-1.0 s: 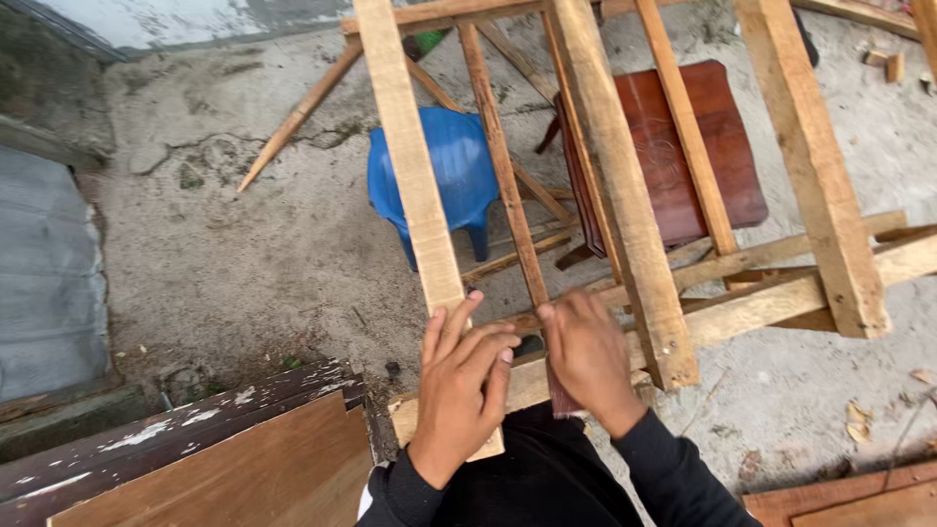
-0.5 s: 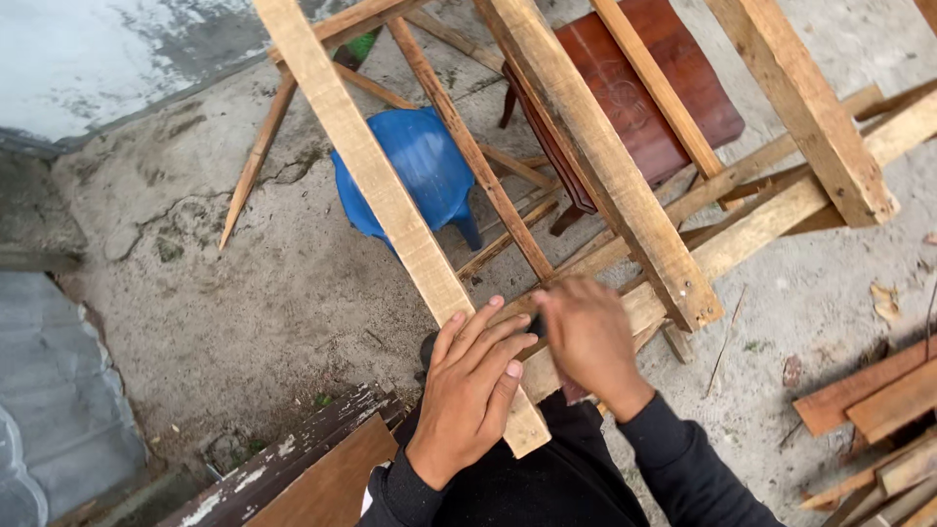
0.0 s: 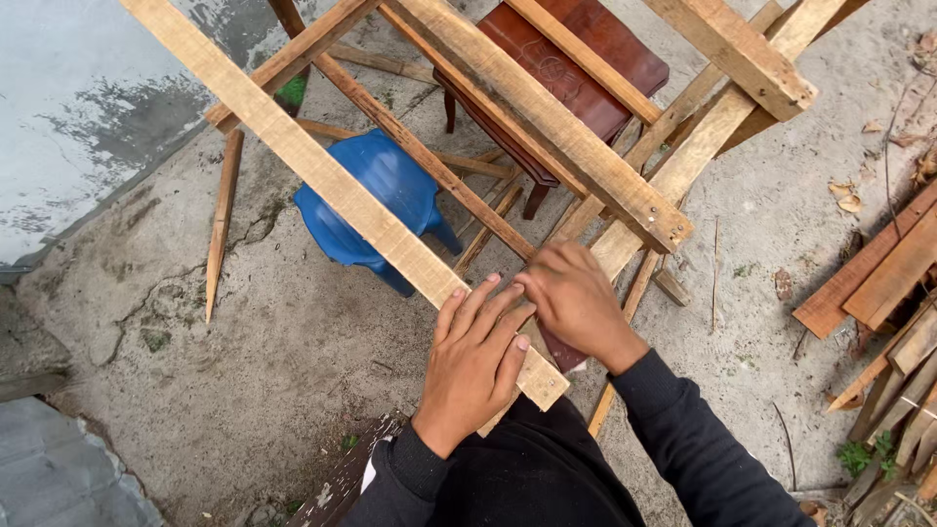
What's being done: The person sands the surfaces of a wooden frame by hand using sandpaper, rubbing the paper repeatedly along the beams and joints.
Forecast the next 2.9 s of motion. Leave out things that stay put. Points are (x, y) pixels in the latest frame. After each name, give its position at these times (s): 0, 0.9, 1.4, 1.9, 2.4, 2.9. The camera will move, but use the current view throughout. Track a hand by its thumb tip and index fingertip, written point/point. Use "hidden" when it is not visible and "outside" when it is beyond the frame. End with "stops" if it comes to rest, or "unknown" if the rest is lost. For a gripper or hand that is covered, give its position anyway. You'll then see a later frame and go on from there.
dark red sandpaper piece: (564, 346) (563, 415) (556, 414) (546, 422) (485, 427) (488, 428)
left hand: (521, 341)/(526, 310) (525, 337)/(526, 318) (510, 333)/(508, 318) (514, 340)/(510, 329) (436, 338)/(440, 325) (436, 353)/(423, 352)
right hand: (520, 282)/(530, 285) (535, 323)/(545, 337) (550, 319)/(560, 336) (547, 332)/(562, 342) (518, 340)/(524, 363) (518, 338)/(522, 364)

